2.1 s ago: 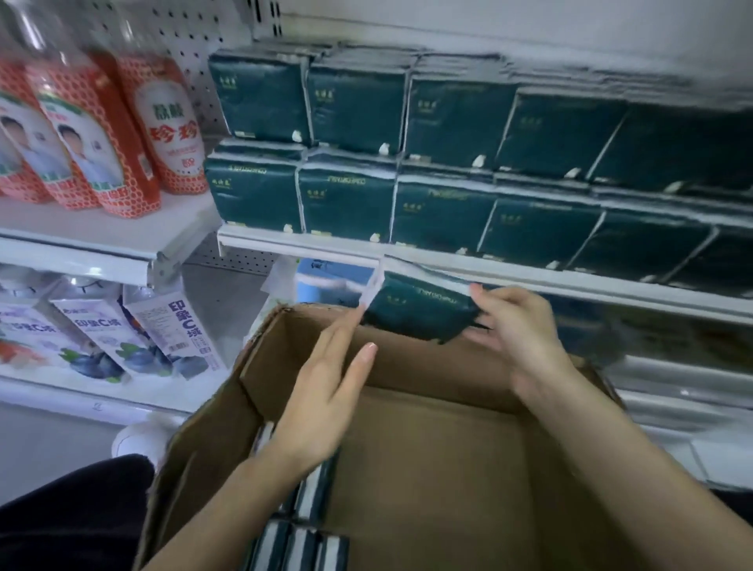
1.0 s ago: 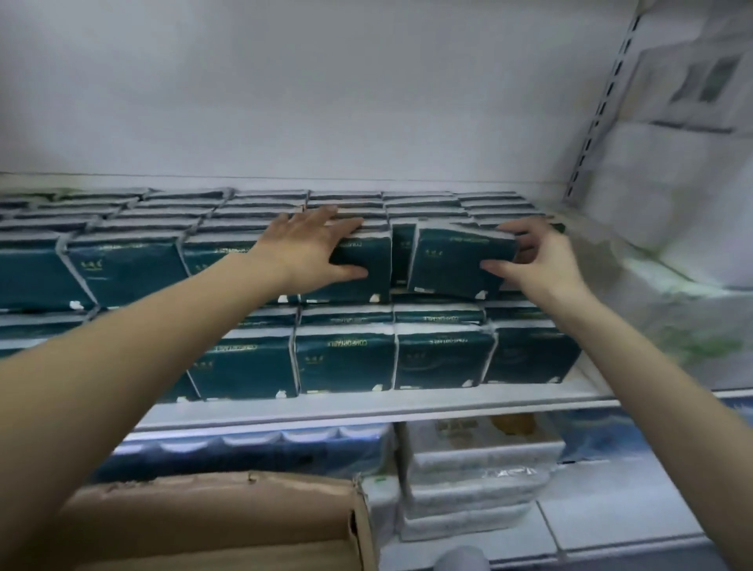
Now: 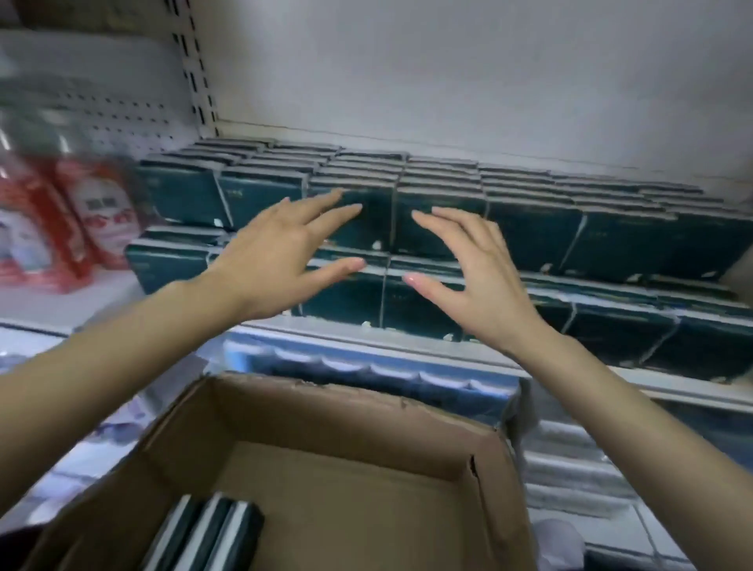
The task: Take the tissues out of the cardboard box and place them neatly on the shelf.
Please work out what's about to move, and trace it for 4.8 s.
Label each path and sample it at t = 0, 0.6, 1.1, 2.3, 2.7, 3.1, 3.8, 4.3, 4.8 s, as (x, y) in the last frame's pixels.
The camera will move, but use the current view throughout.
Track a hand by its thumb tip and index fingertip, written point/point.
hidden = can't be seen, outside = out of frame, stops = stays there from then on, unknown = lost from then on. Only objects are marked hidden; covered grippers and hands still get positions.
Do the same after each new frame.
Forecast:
dark green tissue pack: (239, 537) (239, 537) (232, 561) (722, 310) outside (718, 255) (688, 265) hidden hidden
dark green tissue pack: (206, 533) (206, 533) (206, 533) (206, 533) (206, 533) (206, 533) (206, 533) (206, 533) (202, 563)
left hand: (362, 260)/(357, 203) (176, 472)/(172, 399) (193, 484)/(200, 423) (670, 291)/(648, 248) (663, 238)/(643, 196) (610, 236)/(610, 186) (294, 306)/(295, 256) (153, 457)/(150, 399) (166, 461)/(169, 406)
right hand: (408, 273)/(413, 213) (216, 516)/(239, 484) (250, 526)/(259, 525) (697, 318)/(733, 285) outside (694, 268)/outside (345, 307)/(361, 244) (177, 497)/(212, 444) (218, 527)/(230, 519)

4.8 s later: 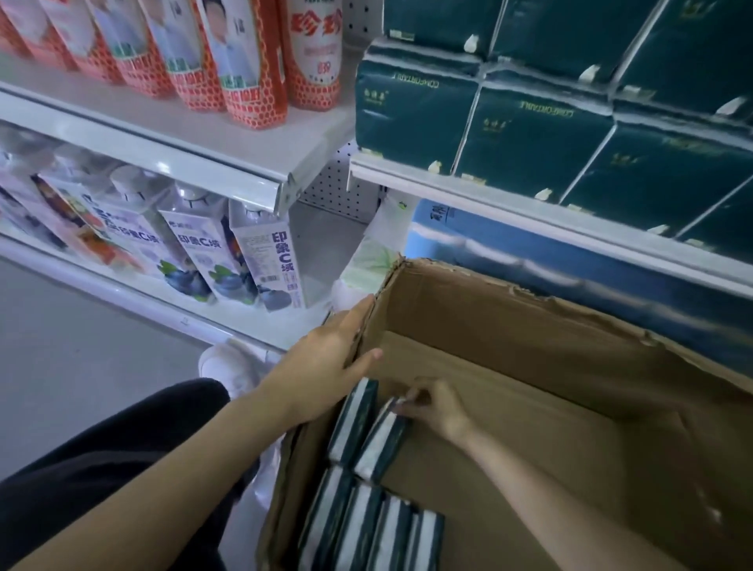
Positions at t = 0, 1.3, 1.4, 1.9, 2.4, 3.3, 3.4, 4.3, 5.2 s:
dark green tissue pack: (382, 440) outside outside outside stops
dark green tissue pack: (352, 420) (352, 420) (352, 420) (352, 420) (352, 420) (412, 399) (444, 360) outside (569, 31)
left hand: (382, 346)/(375, 287) outside outside outside (349, 287)/(335, 254) (384, 313)/(381, 277) (391, 296)/(398, 263) outside (431, 9)/outside
right hand: (392, 411)/(411, 409) outside outside outside (403, 336)/(407, 307) (441, 371)/(461, 391) (481, 337)/(503, 361) outside outside

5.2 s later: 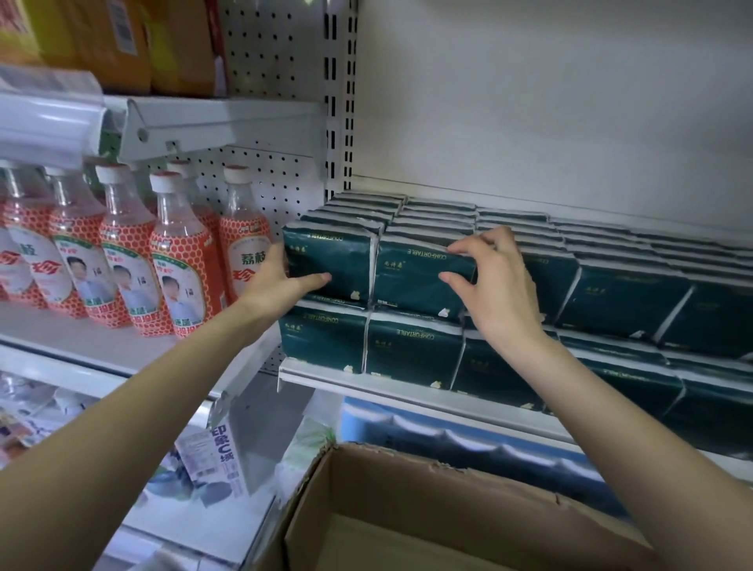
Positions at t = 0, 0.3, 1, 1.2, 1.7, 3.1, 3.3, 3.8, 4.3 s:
dark green tissue pack: hidden hidden outside outside outside (525, 293) stops
left hand: (328, 273)/(301, 246) (314, 278)/(269, 243) outside outside outside/(280, 559) (462, 267)/(435, 247) (464, 274)/(436, 240) (413, 356)/(393, 301) outside/(255, 522)
right hand: (442, 269)/(451, 245) (445, 277)/(465, 234) outside outside (378, 560)/outside (539, 292)/(564, 254) (537, 297)/(552, 264) (526, 318)/(548, 264) outside/(346, 540)

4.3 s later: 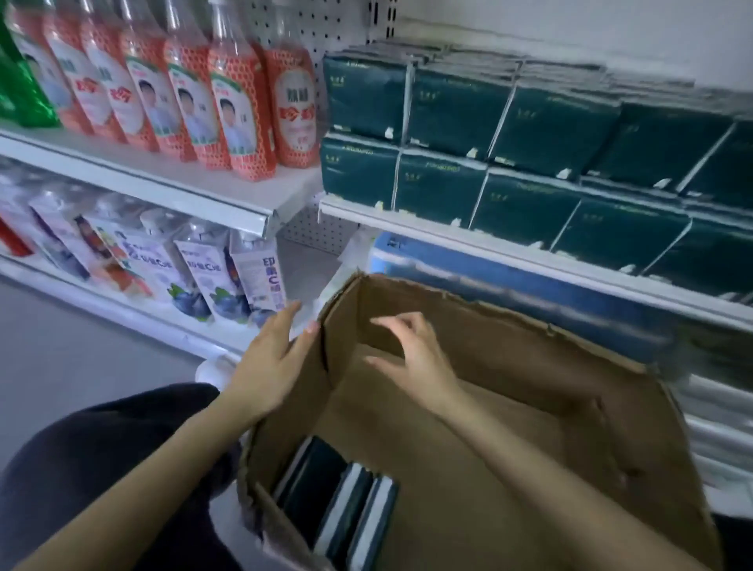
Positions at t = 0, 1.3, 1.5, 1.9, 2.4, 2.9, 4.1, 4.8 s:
dark green tissue pack: (308, 485) (388, 385) (492, 281) (697, 145) (654, 157) (642, 162) (529, 455) (529, 455)
left hand: (313, 324)/(302, 298) (336, 375)/(320, 336) (466, 319)/(442, 262) (641, 129)/(624, 97) (556, 126)/(564, 71) (563, 124)/(565, 67) (529, 251)/(519, 210) (545, 244)/(535, 217)
right hand: (364, 359)/(370, 322) (417, 363)/(430, 376) (538, 265)/(539, 280) (720, 153)/outside (696, 149)/(736, 112) (690, 150)/(737, 98) (556, 245)/(579, 201) (589, 268)/(605, 226)

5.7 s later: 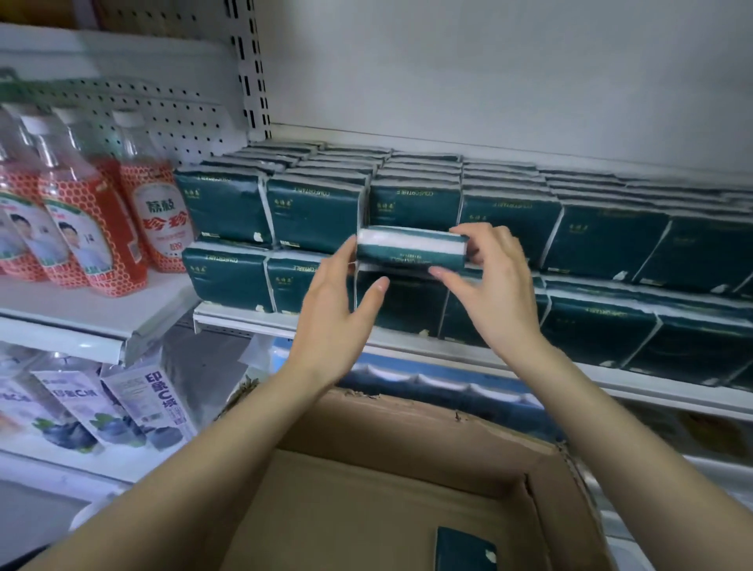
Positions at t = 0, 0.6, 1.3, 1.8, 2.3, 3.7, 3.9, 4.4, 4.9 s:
dark green tissue pack: (411, 248) (405, 226) (410, 229) stops
dark green tissue pack: (466, 552) (466, 552) (466, 552) (466, 552) outside (549, 238) (517, 238) (493, 219) (493, 219)
left hand: (385, 275)/(359, 230) (369, 222)/(356, 164) (381, 212)/(357, 147) outside/(379, 528) outside (480, 224)/(451, 170) (473, 233)/(450, 187) (356, 239)/(343, 215) (230, 444)/(208, 398)
right hand: (431, 268)/(452, 230) (405, 224)/(419, 191) (442, 225)/(465, 166) outside/(451, 520) outside/(466, 545) (564, 230)/(587, 204) (527, 228)/(553, 197) (398, 363)/(412, 317) outside

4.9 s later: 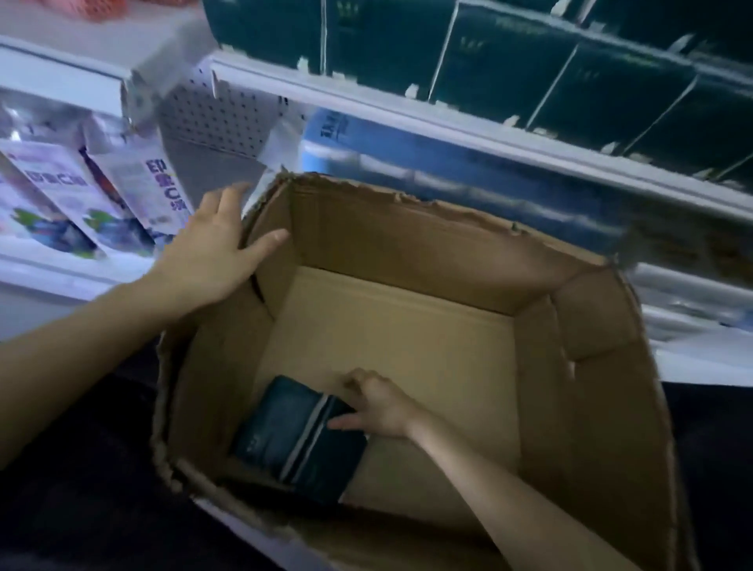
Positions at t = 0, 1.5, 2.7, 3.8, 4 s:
dark green tissue pack: (331, 453) outside outside stops
dark green tissue pack: (280, 426) hidden hidden (269, 442) (262, 446)
left hand: (284, 228)/(246, 179) outside outside (274, 264)/(267, 199) (276, 264)/(269, 200)
right hand: (323, 422)/(338, 376) outside (711, 52)/outside (261, 411)/(290, 381) (262, 414)/(284, 399)

